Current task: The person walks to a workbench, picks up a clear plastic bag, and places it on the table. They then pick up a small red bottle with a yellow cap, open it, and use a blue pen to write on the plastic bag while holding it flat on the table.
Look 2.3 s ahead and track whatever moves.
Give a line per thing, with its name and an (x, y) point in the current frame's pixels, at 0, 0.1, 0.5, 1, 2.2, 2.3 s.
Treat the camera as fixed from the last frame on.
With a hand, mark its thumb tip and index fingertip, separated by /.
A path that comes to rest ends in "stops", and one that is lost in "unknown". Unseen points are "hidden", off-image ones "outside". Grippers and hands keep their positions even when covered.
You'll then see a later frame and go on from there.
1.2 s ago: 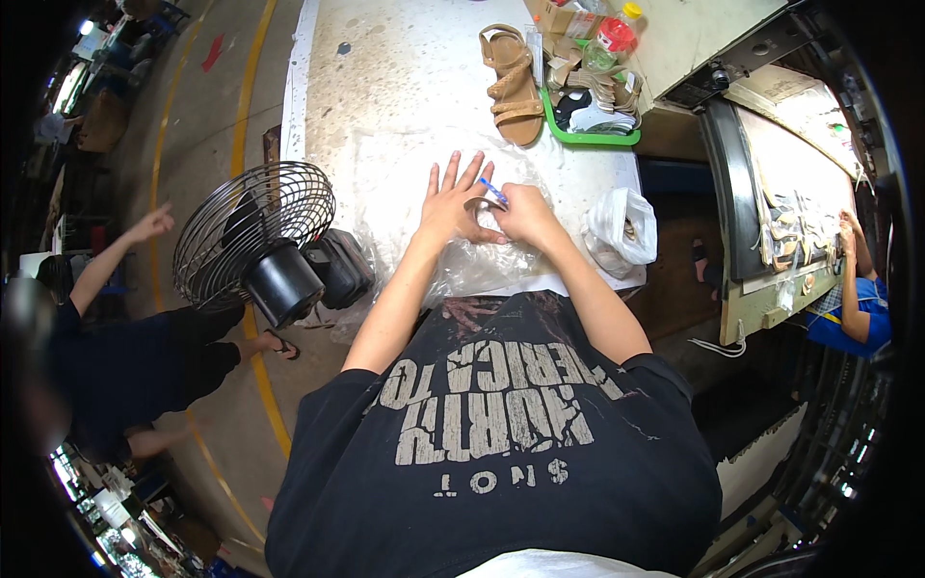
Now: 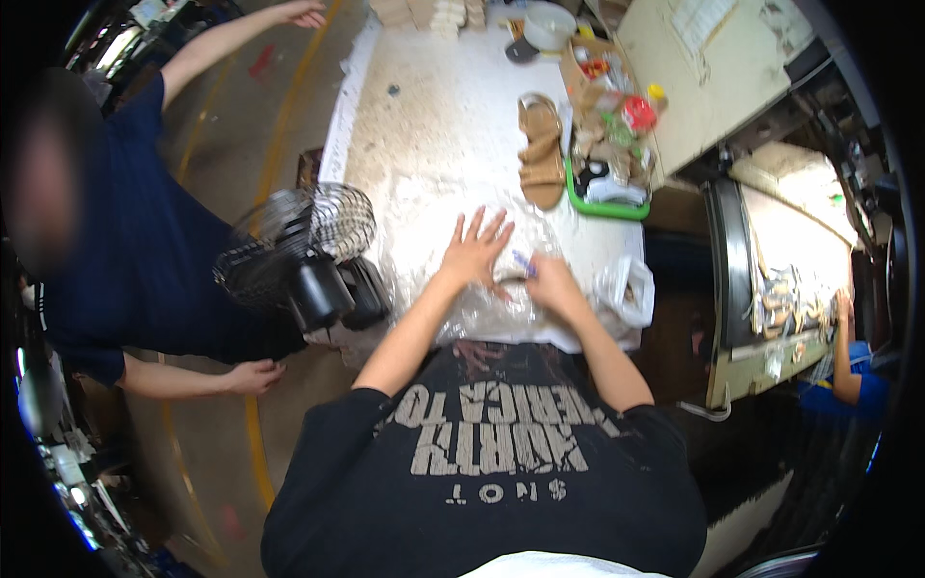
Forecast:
blue pen: (525, 264) (533, 254) (532, 248) (519, 272) (505, 227) (504, 226)
clear plastic bag: (465, 260) (464, 262) (464, 260) (458, 271) stops
left hand: (503, 306)/(510, 224) (502, 305)/(509, 223) (499, 304)/(507, 223) (507, 307)/(494, 246) (471, 313)/(476, 303) (468, 319)/(472, 312)
right hand: (527, 281)/(531, 273) (537, 268)/(543, 263) (530, 267)/(536, 261) (511, 284)/(520, 280) (503, 241)/(511, 227) (503, 243)/(510, 229)

